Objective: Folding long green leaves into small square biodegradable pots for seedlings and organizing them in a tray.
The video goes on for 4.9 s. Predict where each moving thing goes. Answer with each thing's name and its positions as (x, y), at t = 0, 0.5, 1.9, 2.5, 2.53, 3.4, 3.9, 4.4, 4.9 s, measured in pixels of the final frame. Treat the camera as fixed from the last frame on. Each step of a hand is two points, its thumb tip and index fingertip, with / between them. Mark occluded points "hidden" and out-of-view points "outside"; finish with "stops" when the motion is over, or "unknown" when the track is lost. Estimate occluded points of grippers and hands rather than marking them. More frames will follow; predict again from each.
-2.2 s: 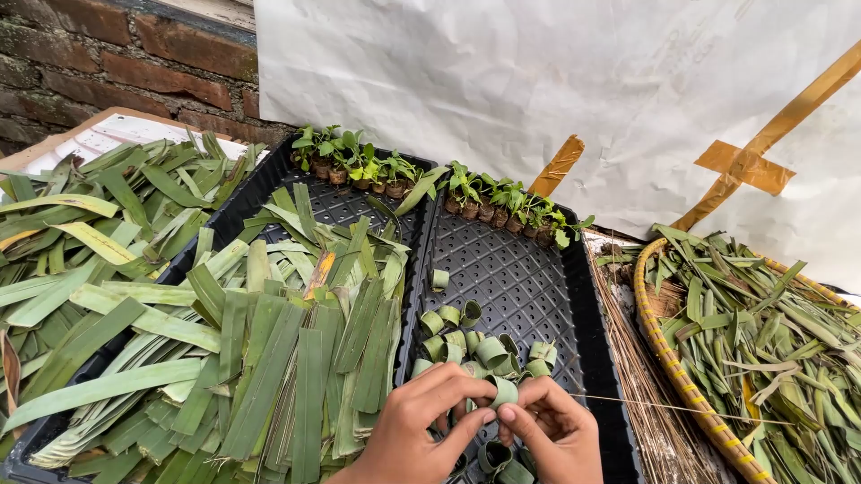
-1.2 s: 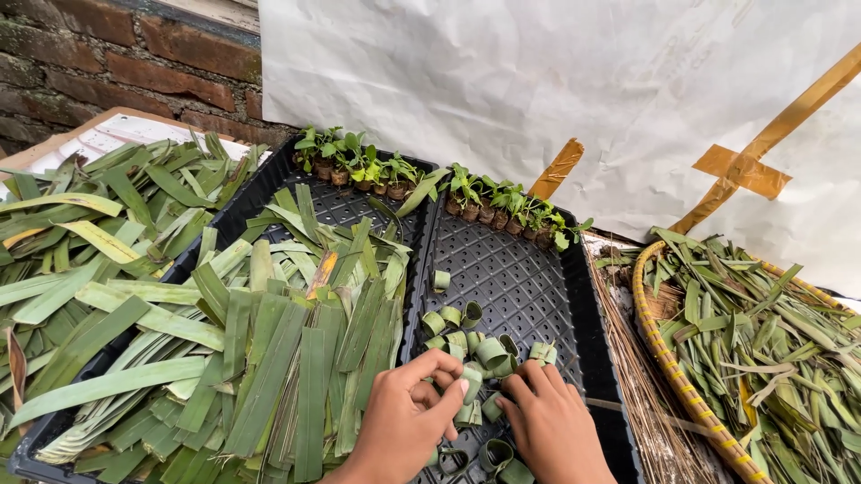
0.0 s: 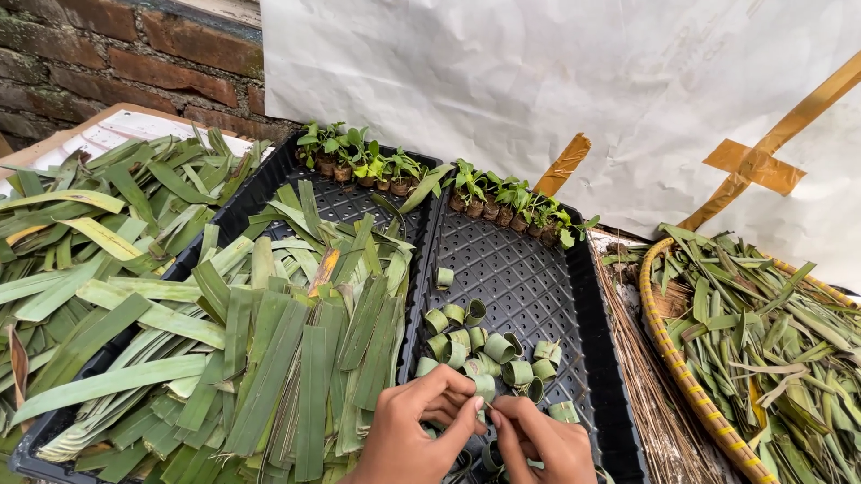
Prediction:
small rolled green leaf pot: (483, 389) (484, 391) (484, 404) (486, 407) (484, 407) (484, 396) (472, 377) (487, 398) (487, 400)

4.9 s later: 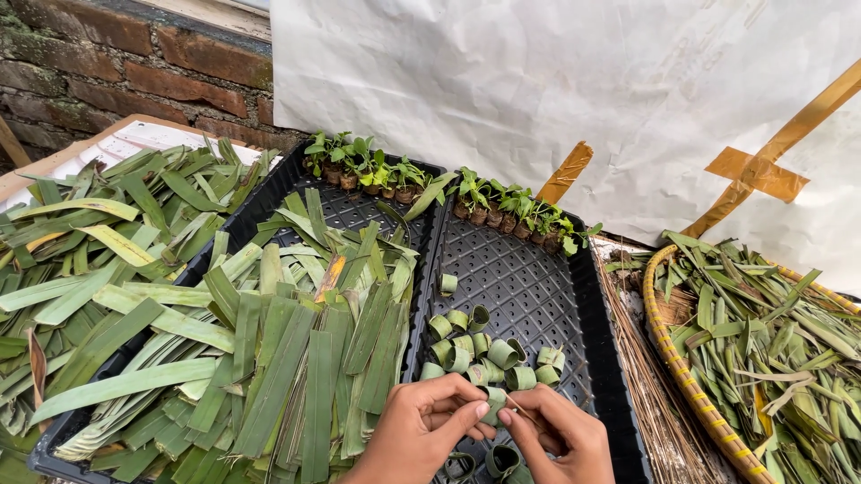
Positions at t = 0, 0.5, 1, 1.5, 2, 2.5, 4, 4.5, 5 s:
small rolled green leaf pot: (492, 405) (493, 404) (494, 403) (493, 393) (495, 397) (490, 387) hidden hidden hidden
thin wooden stick: (522, 409) (516, 405) (517, 406) (520, 400) (520, 403) hidden (606, 374) stops
green leaf strip: hidden hidden hidden hidden hidden hidden hidden (373, 368) (358, 389)
left hand: (487, 407)/(491, 413) (489, 408)/(490, 414) (488, 409)/(490, 413) (483, 399)/(490, 397) (491, 413)/(490, 399) (485, 386)/(489, 397) (384, 407)/(386, 375) (337, 430)/(345, 395) (316, 389)/(317, 319)
right hand: (500, 413)/(503, 416) (501, 411)/(502, 408) (500, 411)/(499, 410) (504, 408)/(504, 412) (502, 407)/(503, 420) (510, 407)/(506, 411) (446, 382)/(447, 374) (370, 408)/(364, 378) (373, 376)/(355, 361)

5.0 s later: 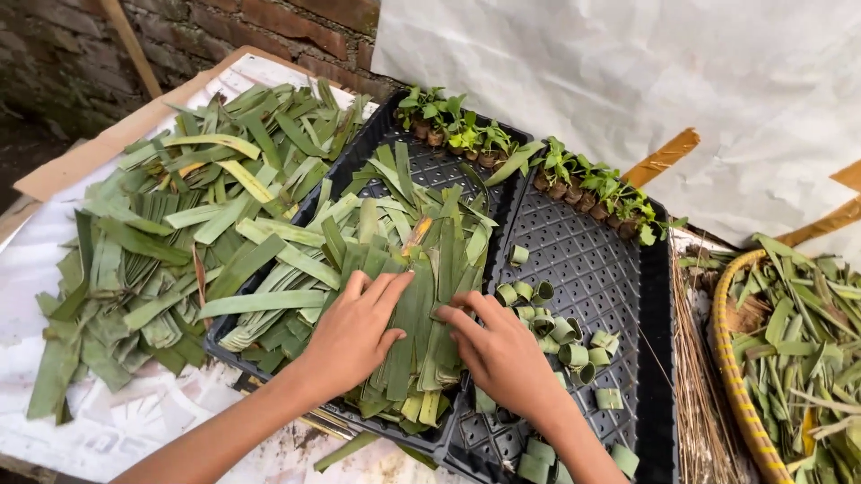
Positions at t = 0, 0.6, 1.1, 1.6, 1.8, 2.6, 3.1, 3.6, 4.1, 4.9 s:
green leaf strip: (440, 339) (486, 329) (559, 391) (590, 369) (586, 369) (600, 342) (580, 340) (574, 337) (563, 352) (565, 355)
left hand: (403, 331)/(410, 273) (483, 318)/(499, 277) (562, 376)/(557, 388) (593, 371)/(587, 351) (586, 372)/(580, 350) (587, 341)/(591, 342) (574, 332)/(582, 328) (563, 327)/(574, 320) (559, 347)/(568, 344) (562, 365)/(565, 359)
right hand: (456, 332)/(442, 316) (493, 347)/(491, 320) (609, 370)/(613, 368) (614, 369)/(611, 363) (607, 374)/(603, 365) (619, 356)/(624, 328) (585, 359)/(590, 338) (568, 381)/(580, 337) (565, 365)/(563, 369) (565, 363)/(566, 376)

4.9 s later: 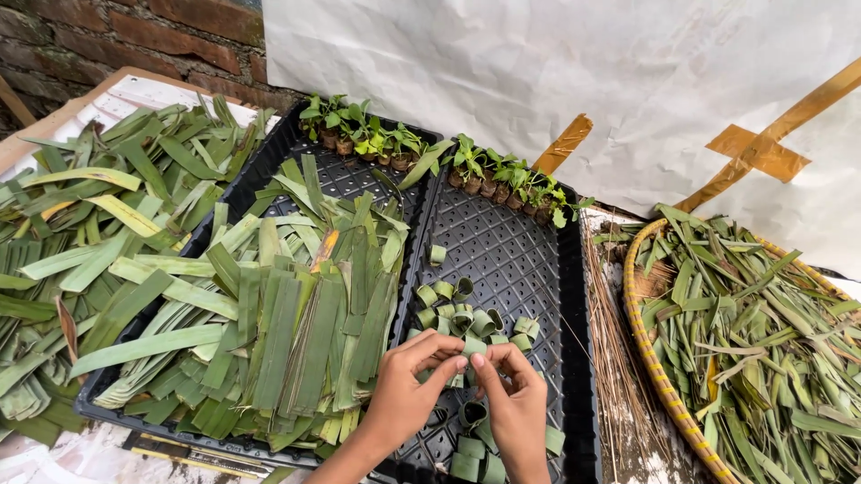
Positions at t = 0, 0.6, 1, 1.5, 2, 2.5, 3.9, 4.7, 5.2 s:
thin wooden stick: (576, 337) (574, 365) (574, 384) (572, 409) (565, 407) (565, 411) (580, 417) (582, 403) (584, 395)
green leaf strip: (474, 348) (451, 329) (460, 326) (467, 335) (464, 333) (462, 333) (475, 360) (475, 352) (472, 351)
left hand: (466, 359)/(470, 353) (448, 336)/(452, 330) (454, 336)/(458, 332) (463, 343)/(465, 336) (462, 339)/(462, 335) (460, 348)/(461, 337) (469, 356)/(479, 356) (474, 358)/(479, 362) (477, 358)/(477, 360)
right hand: (474, 356)/(476, 368) (553, 320)/(570, 299) (531, 343)/(517, 338) (483, 358)/(476, 362) (474, 359)/(469, 363) (471, 359)/(468, 365) (488, 370)/(492, 388) (480, 363)/(487, 381) (488, 361)/(480, 367)

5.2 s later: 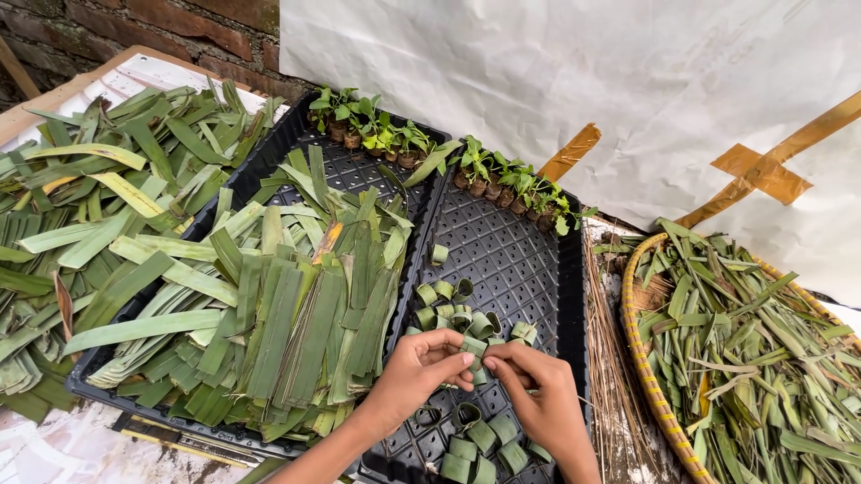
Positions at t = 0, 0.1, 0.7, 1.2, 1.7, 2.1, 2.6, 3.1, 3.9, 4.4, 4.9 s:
thin wooden stick: (583, 401) (583, 400) (585, 398) (577, 399) (577, 395) (580, 395) (582, 390) (583, 388) (598, 385) (607, 384) (591, 387)
green leaf strip: (472, 351) (474, 350) (474, 351) (471, 352) (472, 352) (474, 353) (474, 352) (476, 355) (466, 348) (476, 365) (489, 339)
left hand: (477, 358)/(476, 360) (477, 358)/(480, 361) (477, 360)/(482, 361) (475, 362)/(480, 360) (474, 361)/(479, 360) (476, 361)/(483, 361) (475, 361)/(480, 359) (477, 365)/(480, 364) (466, 362)/(467, 357) (466, 366)/(481, 359) (425, 345)/(444, 329)
right hand: (488, 361)/(479, 367) (488, 362)/(483, 370) (490, 365)/(480, 368) (487, 366)/(484, 370) (488, 364)/(481, 369) (490, 368)/(483, 364) (487, 372)/(486, 364) (489, 369)/(484, 374) (502, 370)/(502, 369) (489, 378)/(474, 333) (496, 359)/(494, 330)

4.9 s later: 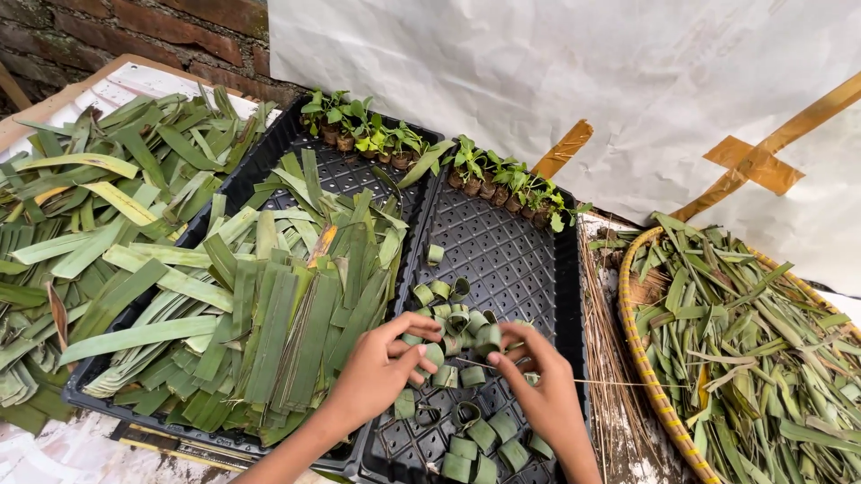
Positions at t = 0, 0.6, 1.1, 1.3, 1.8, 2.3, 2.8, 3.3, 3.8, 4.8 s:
green leaf strip: (487, 339) (472, 265) stops
green leaf strip: hidden (358, 320) (358, 320) (323, 299) (355, 310) (451, 368) (495, 357) (480, 342) (477, 335) (523, 335)
left hand: (423, 347)/(442, 330) (362, 357)/(347, 322) (318, 338)/(301, 316) (317, 339)/(302, 320) (344, 333)/(341, 320) (449, 353)/(454, 361) (485, 356)/(495, 349) (466, 331)/(479, 328) (471, 327)/(478, 315) (510, 348)/(515, 334)
right hand: (494, 358)/(492, 330) (374, 340)/(374, 325) (321, 303)/(338, 267) (332, 289)/(341, 287) (385, 289)/(380, 287) (476, 362)/(469, 349) (508, 357)/(507, 335) (474, 360)/(479, 340) (468, 378)/(496, 333) (519, 342)/(519, 355)

